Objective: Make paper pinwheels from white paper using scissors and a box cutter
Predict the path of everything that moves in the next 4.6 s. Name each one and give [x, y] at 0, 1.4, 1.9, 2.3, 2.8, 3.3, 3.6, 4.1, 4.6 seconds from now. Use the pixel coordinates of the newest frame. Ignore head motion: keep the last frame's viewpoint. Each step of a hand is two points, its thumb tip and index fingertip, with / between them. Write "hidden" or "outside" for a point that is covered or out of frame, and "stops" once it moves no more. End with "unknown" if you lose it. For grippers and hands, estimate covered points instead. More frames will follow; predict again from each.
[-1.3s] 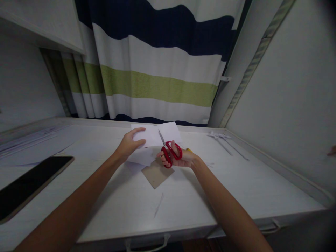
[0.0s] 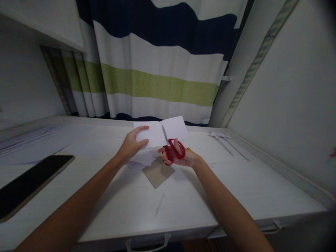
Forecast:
white paper sheet: [157, 134] [154, 137] [153, 138] [153, 138] [153, 140] [149, 148] [148, 148] [147, 150] [146, 150]
left hand: [148, 140]/[149, 128] [143, 131]/[139, 124] [144, 133]/[142, 129] [143, 133]/[142, 128] [142, 133]/[141, 128] [145, 136]/[146, 132] stops
right hand: [175, 138]/[160, 152] [170, 143]/[162, 155] [171, 142]/[162, 155] [169, 142]/[163, 156] [169, 144]/[167, 155] [168, 151]/[166, 162] [168, 151]/[165, 163] [167, 150]/[167, 164] [168, 150]/[169, 164]

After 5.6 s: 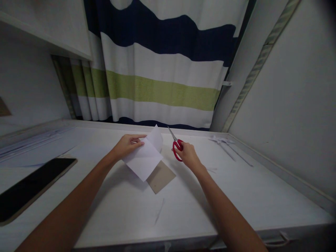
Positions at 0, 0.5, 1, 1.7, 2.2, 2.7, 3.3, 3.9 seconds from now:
red-handled scissors: [176, 143] [169, 147] [168, 155] [170, 159] [170, 158] stops
white paper sheet: [145, 155] [145, 155] [145, 155] [145, 161] [148, 163] [149, 167] stops
left hand: [145, 143]/[146, 137] [145, 143]/[146, 137] [145, 143]/[147, 137] [147, 145]/[150, 139] [151, 146]/[150, 132] [153, 149]/[154, 135] stops
right hand: [172, 149]/[176, 149] [167, 152]/[168, 149] [167, 155]/[162, 163] [178, 159]/[167, 173] unknown

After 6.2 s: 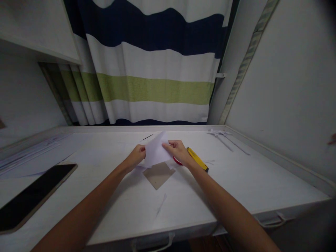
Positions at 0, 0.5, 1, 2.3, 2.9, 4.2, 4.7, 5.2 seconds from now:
white paper sheet: [155, 151] [159, 155] [162, 159] [162, 162] [156, 152] [161, 150] stops
right hand: [163, 145]/[163, 152] [165, 139]/[164, 152] [165, 142]/[161, 143] [165, 140]/[162, 143] [160, 152]/[153, 147] [164, 150]/[161, 147] [162, 150]/[162, 150] [162, 149]/[163, 150]

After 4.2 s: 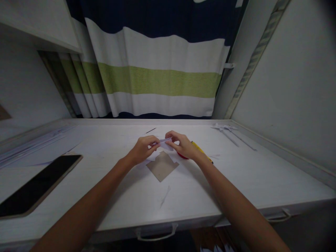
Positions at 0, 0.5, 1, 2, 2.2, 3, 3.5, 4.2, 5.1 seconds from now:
left hand: [161, 146]/[161, 147] [160, 142]/[161, 138] [160, 140]/[161, 137] [160, 139]/[163, 137] [161, 140]/[163, 138] [158, 139]/[160, 138] [155, 137]/[157, 138] [154, 134]/[156, 133] [154, 135]/[155, 136]
right hand: [168, 143]/[166, 140] [167, 143]/[166, 143] [167, 142]/[167, 143] [167, 142]/[166, 143] [167, 142]/[167, 144] [165, 148]/[163, 147] [165, 145]/[163, 147] [166, 139]/[165, 139] [161, 148]/[161, 151]

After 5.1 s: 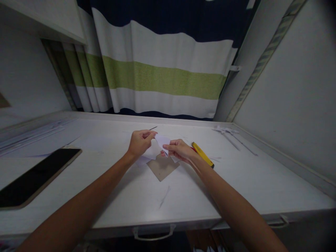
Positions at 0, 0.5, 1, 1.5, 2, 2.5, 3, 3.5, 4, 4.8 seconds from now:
white paper sheet: [162, 143] [160, 141] [154, 133] [159, 137] [161, 149] [164, 141] [165, 153] [164, 152] [172, 139] [166, 142]
left hand: [157, 133]/[158, 135] [154, 132]/[154, 134] [143, 127]/[145, 128] [151, 129]/[151, 130] [163, 149]/[155, 154] [147, 125]/[147, 136] [169, 148]/[166, 154] [167, 147]/[160, 156] [159, 141]/[148, 150] [164, 145]/[165, 138]
right hand: [163, 147]/[163, 150] [164, 153]/[160, 149] [163, 148]/[158, 143] [166, 141]/[166, 148] [163, 150]/[165, 156] [172, 141]/[172, 148] [165, 143]/[166, 149] [166, 142]/[165, 144] [179, 131]/[177, 135] [170, 135]/[169, 142]

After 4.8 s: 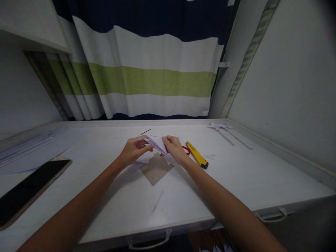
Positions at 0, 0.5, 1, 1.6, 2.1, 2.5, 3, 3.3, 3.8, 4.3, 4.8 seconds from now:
red-handled scissors: [185, 150] [185, 150] [185, 150] [185, 150] [185, 150] [185, 150] [185, 150] [174, 149] [169, 139] [154, 151] [152, 152]
white paper sheet: [158, 144] [156, 145] [156, 143] [153, 138] [153, 134] [152, 136] [146, 133] [140, 131] [137, 128] [132, 124] [138, 126]
left hand: [154, 148]/[156, 141] [151, 149]/[153, 149] [149, 146]/[152, 144] [149, 146]/[152, 143] [141, 136]/[139, 133] [141, 138]/[144, 135] [142, 142]/[143, 125] [135, 140]/[136, 125] [134, 137]/[131, 123] [130, 133]/[126, 119] [134, 135]/[132, 121]
right hand: [161, 137]/[161, 144] [161, 140]/[160, 146] [159, 139]/[157, 140] [155, 142]/[152, 142] [162, 139]/[161, 136] [156, 144]/[160, 134] [170, 137]/[170, 141] [178, 152]/[179, 150] [170, 145]/[171, 143] [152, 157]/[151, 162] [157, 149]/[147, 162]

